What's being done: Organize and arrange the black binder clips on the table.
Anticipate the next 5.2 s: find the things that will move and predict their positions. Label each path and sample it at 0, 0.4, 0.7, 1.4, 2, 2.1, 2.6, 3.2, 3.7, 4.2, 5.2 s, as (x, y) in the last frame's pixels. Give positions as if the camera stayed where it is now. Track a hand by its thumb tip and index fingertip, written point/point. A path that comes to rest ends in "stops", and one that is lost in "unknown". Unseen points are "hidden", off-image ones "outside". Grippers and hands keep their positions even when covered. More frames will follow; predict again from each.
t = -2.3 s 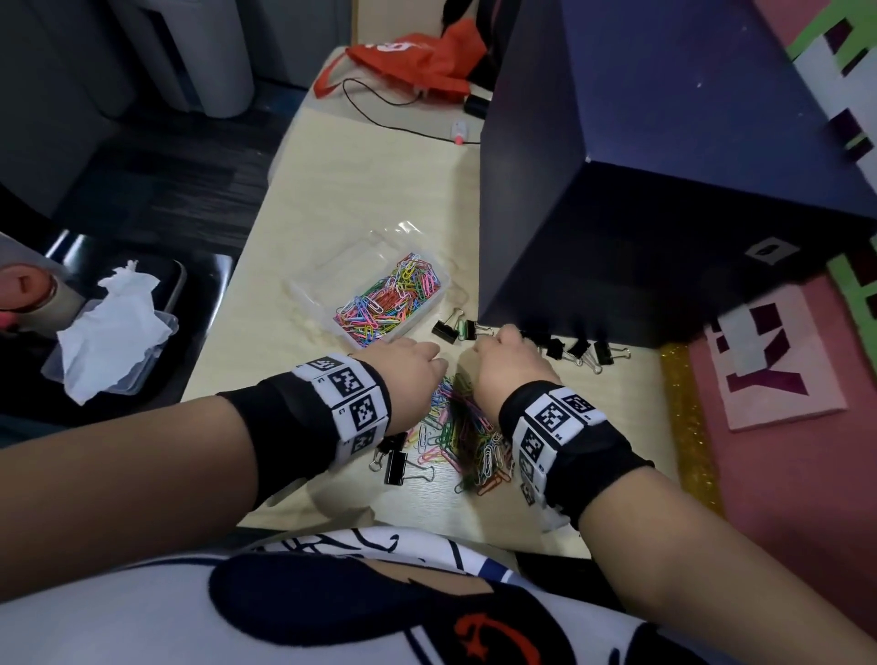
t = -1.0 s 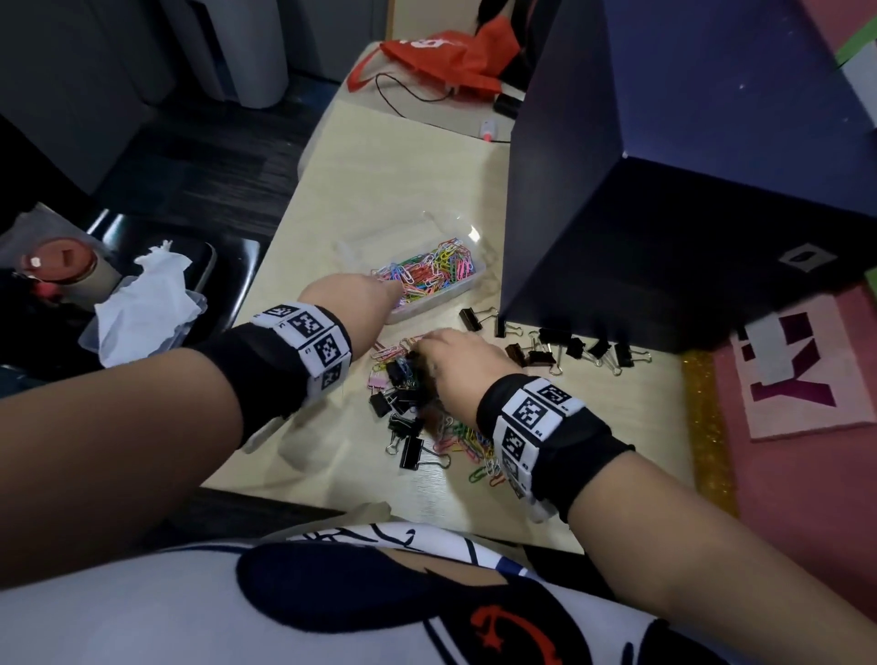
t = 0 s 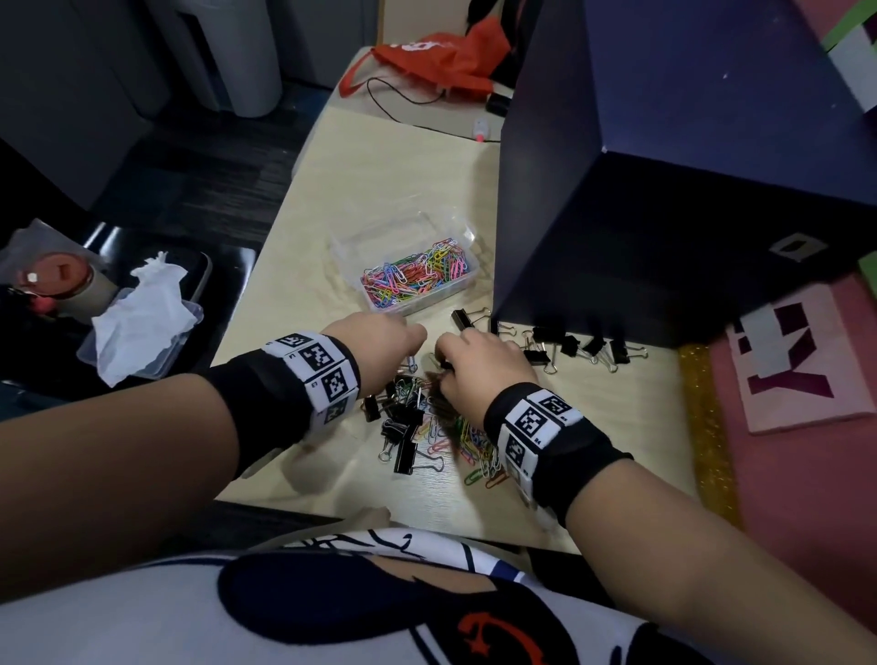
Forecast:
black binder clip: (444, 359) (511, 355) (574, 346) hidden hidden hidden hidden hidden hidden hidden hidden
black binder clip: hidden hidden (409, 413) (411, 410) (509, 340) hidden hidden hidden hidden hidden hidden
large black binder clip: (406, 457) (406, 457) (406, 457) (406, 457) (406, 457) (406, 457) (414, 437) (448, 405) (534, 343) hidden hidden
left hand: (388, 352)/(407, 344) (456, 345)/(465, 341) (487, 312)/(499, 304) (367, 404)/(380, 382) (387, 400)/(387, 376) (391, 392)/(387, 366) (414, 346)/(425, 344) (394, 437)/(403, 407) (406, 416)/(423, 405) (396, 408)/(407, 394) (425, 337)/(432, 335)
right hand: (446, 367)/(440, 351) (528, 350)/(527, 346) (582, 349)/(587, 322) (408, 427)/(405, 393) (504, 348)/(511, 321) (492, 358)/(490, 338) (410, 451)/(391, 415) (452, 403)/(443, 387) (526, 348)/(534, 328) (434, 408)/(445, 382) (478, 376)/(472, 368)

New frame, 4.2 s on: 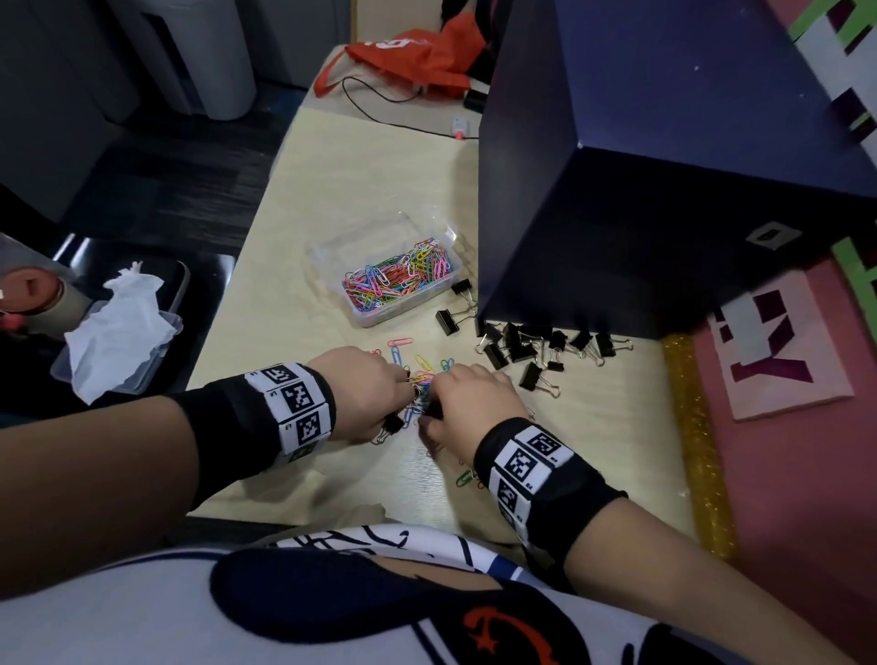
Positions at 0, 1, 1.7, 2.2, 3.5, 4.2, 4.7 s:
black binder clip: hidden (389, 398) (409, 390) (412, 394) (440, 378) (494, 335) hidden
left hand: (383, 413)/(395, 398) (410, 340)/(417, 337) (383, 386)/(390, 373) (375, 398)/(376, 379) (407, 372)/(428, 340) (366, 391)/(369, 363) (378, 373)/(374, 363)
right hand: (422, 411)/(432, 384) (465, 377)/(459, 368) (416, 396)/(418, 380) (404, 401)/(414, 385) (426, 385)/(430, 369) (487, 332)/(506, 315) (435, 373)/(437, 366)

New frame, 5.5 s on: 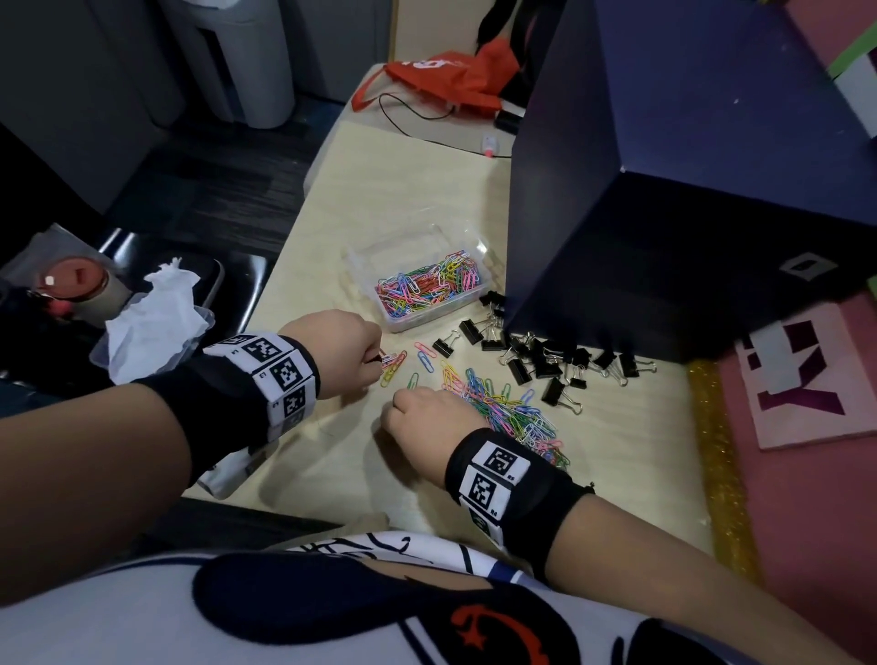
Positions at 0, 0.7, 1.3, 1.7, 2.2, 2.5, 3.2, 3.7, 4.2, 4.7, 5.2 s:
small black binder clip: (378, 357) (494, 324) hidden hidden hidden hidden hidden hidden hidden hidden hidden
small pink binder clip: hidden (560, 362) (571, 343) stops
bunch of colored paper clips: (507, 414) (507, 414) (507, 414) (507, 414) (507, 414) (456, 420) (469, 430) (466, 430) (463, 423) (460, 411) (463, 395)
left hand: (377, 361)/(362, 359) (495, 325)/(490, 310) (420, 377)/(423, 369) (395, 377)/(400, 356) (409, 361)/(423, 342) (419, 393)/(436, 376) (415, 367)/(428, 345) (405, 354)/(400, 339) (398, 456)/(425, 380) (435, 415)/(436, 392) (445, 389)/(447, 380)
right hand: (404, 419)/(390, 409) (578, 367)/(594, 346) (505, 415)/(482, 389) (477, 404)/(452, 379) (476, 397)/(455, 378) (492, 404)/(470, 386) (560, 426)/(554, 396) (527, 469)/(548, 416) (478, 445)/(529, 410) (481, 423)/(477, 397) (501, 403)/(487, 383)

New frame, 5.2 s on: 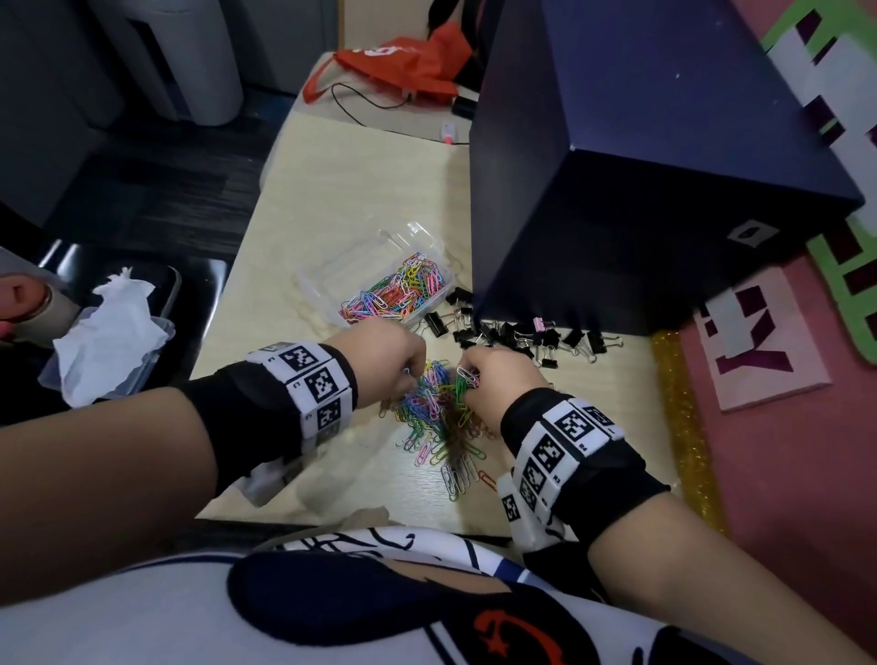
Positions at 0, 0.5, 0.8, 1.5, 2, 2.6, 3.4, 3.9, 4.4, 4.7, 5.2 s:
bunch of colored paper clips: (436, 384) (440, 329) (396, 285) hidden hidden hidden hidden hidden hidden hidden hidden
bunch of colored paper clips: hidden (427, 398) (427, 398) (427, 398) (443, 411) (446, 412) (436, 396) (432, 377) (397, 276) hidden hidden
left hand: (417, 380)/(419, 370) (389, 296)/(391, 288) (370, 296)/(381, 286) (402, 335)/(412, 308) (422, 434)/(436, 366) (416, 446)/(428, 378) (413, 400)/(420, 379) (409, 374)/(412, 359) (389, 302)/(395, 274) (386, 323)/(396, 310) (375, 390)/(381, 376)
right hand: (474, 389)/(459, 370) (437, 346)/(437, 333) (397, 277)/(415, 271) (465, 366)/(470, 371) (498, 485)/(521, 480) (470, 424)/(482, 395) (458, 406)/(446, 381) (460, 375)/(456, 370) (406, 277)/(416, 261) (440, 361)/(450, 355) (451, 395)/(433, 376)

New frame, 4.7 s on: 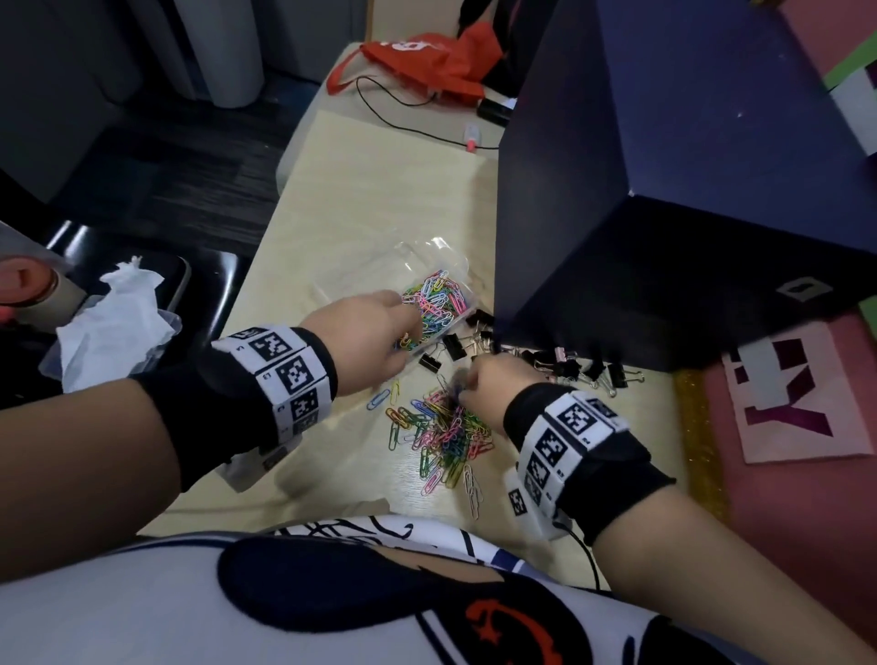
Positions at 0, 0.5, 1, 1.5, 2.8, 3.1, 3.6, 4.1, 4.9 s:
bunch of colored paper clips: (441, 433) (428, 422) (448, 393) (418, 306) hidden hidden hidden hidden hidden
left hand: (406, 349)/(417, 334) (388, 415)/(395, 400) (392, 402)/(398, 402) (387, 324)/(393, 306) (397, 385)/(411, 329) (395, 383)/(413, 326) (385, 401)/(396, 389) (402, 408)/(417, 375) (392, 462)/(420, 415)
right hand: (459, 390)/(467, 382) (466, 426)/(449, 404) (464, 383)/(466, 372) (444, 292)/(446, 280) (449, 321)/(435, 287) (447, 320)/(434, 289) (465, 403)/(432, 372) (479, 422)/(445, 393) (474, 437)/(440, 414)

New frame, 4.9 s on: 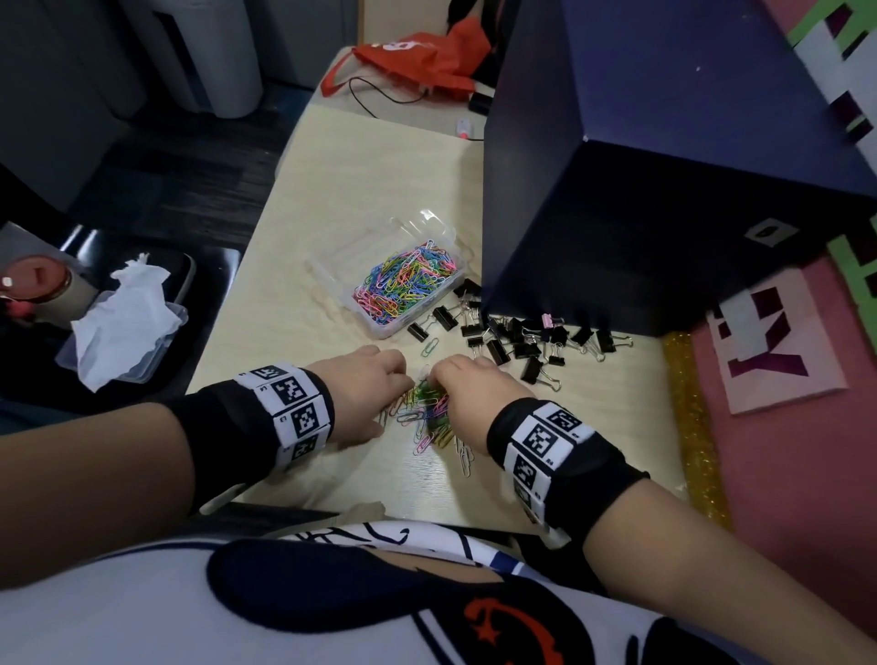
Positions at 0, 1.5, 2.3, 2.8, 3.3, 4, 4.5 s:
bunch of colored paper clips: (426, 402) (429, 391) (409, 266) hidden hidden hidden hidden
bunch of colored paper clips: hidden hidden (420, 394) (424, 396) (421, 382) (406, 271) hidden
left hand: (385, 423)/(412, 381) (395, 380)/(398, 373) (393, 271)/(396, 263) (391, 407)/(409, 367) (407, 376)/(401, 367) (393, 273)/(392, 266) (394, 378)/(399, 360)
right hand: (462, 396)/(429, 377) (462, 388)/(445, 377) (423, 277)/(424, 251) (443, 418)/(448, 361) (449, 388)/(431, 370) (423, 285)/(426, 268) (438, 369)/(415, 371)

